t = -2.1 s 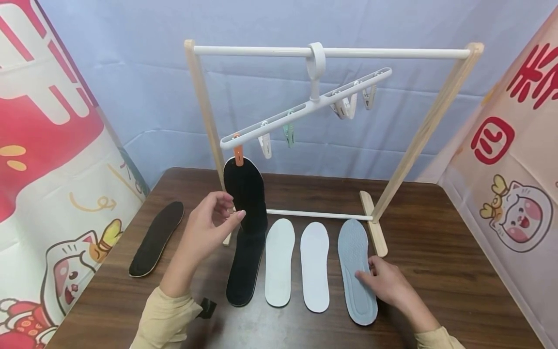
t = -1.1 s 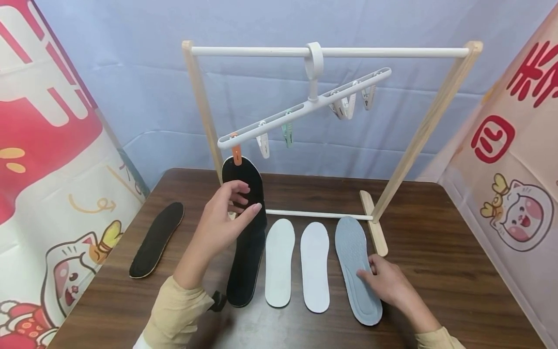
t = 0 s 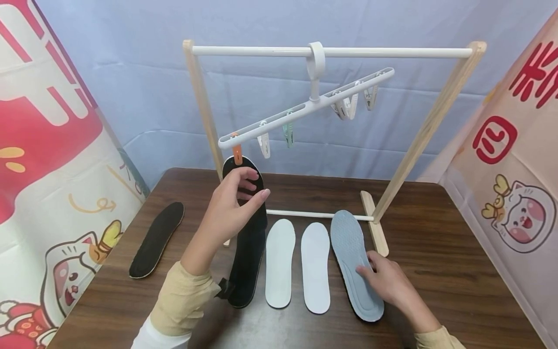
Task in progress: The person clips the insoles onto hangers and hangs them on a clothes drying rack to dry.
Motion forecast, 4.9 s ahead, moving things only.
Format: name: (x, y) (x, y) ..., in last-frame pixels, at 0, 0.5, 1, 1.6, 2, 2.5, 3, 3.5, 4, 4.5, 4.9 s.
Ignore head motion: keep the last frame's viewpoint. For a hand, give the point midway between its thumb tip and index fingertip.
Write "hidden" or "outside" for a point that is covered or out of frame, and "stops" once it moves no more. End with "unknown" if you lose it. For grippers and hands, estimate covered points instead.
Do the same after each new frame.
left hand: (269, 184) (271, 180) (271, 172) (271, 166) (271, 160) (273, 151) (274, 145) (272, 140) (269, 135) (275, 139) (277, 137)

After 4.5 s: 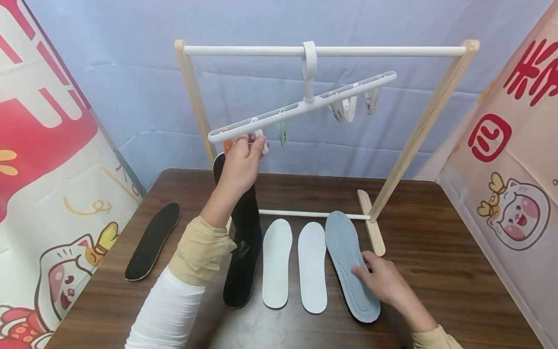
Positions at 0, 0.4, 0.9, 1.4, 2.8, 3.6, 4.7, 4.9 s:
gray-blue insole: (350, 267) (350, 267) (349, 265) (348, 265) (329, 255) (318, 248) (307, 235) (306, 232)
right hand: (360, 264) (360, 263) (359, 263) (358, 263) (340, 254) (330, 248) (320, 237) (319, 235)

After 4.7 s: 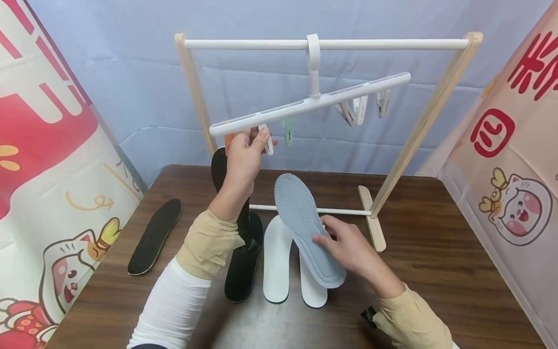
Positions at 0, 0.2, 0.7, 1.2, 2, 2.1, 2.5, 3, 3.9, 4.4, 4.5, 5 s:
gray-blue insole: (307, 231) (306, 228) (299, 225) (296, 220) (292, 211) (291, 210) (290, 209) (287, 207) (283, 207) (282, 205) (282, 205) (282, 200)
right hand: (320, 233) (319, 231) (311, 226) (309, 223) (305, 217) (305, 217) (302, 214) (299, 212) stops

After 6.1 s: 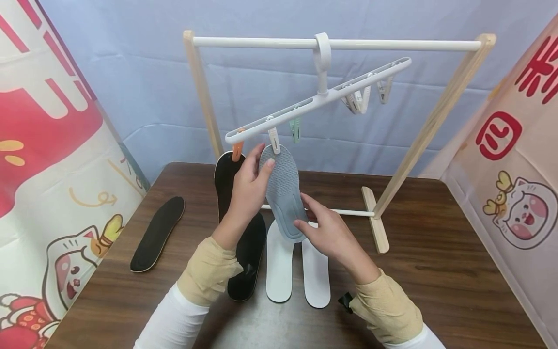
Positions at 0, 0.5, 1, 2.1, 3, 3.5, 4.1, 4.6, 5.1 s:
gray-blue insole: (284, 193) (283, 190) (279, 184) (276, 181) (273, 180) (269, 176) stops
left hand: (274, 152) (275, 163) (273, 172) (272, 188) (270, 197) (269, 204) (273, 213) (277, 215) (281, 216)
right hand: (304, 206) (308, 207) (317, 210) (330, 219) (339, 232) (339, 239) (337, 246) (337, 251) (337, 255)

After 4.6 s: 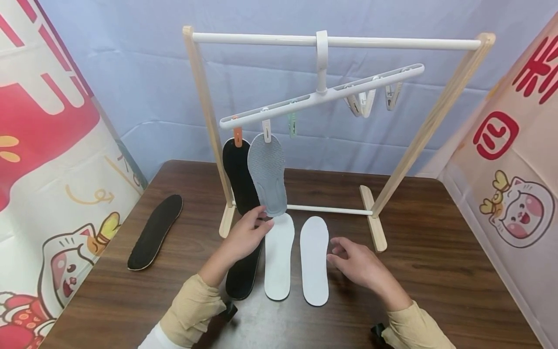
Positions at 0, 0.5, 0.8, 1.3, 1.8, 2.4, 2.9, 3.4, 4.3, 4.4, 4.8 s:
white insole: (314, 261) (314, 261) (314, 261) (314, 261) (314, 261) (315, 261) (313, 260) (310, 258) (315, 255) (316, 254) (320, 250)
left hand: (276, 214) (280, 215) (281, 215) (283, 214) (284, 213) (286, 212) (287, 212) stops
right hand: (336, 249) (335, 253) (333, 255) (334, 259) (331, 261) (330, 265) (329, 269) (331, 266) (333, 256) (334, 256) (339, 253)

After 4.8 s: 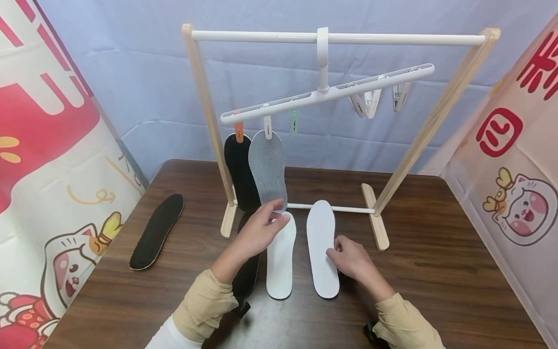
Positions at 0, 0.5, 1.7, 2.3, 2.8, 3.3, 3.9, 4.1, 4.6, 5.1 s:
left hand: (292, 208) (293, 206) (298, 182) (299, 170) (299, 162) (299, 155) (300, 149) (301, 146) (301, 141) (303, 137)

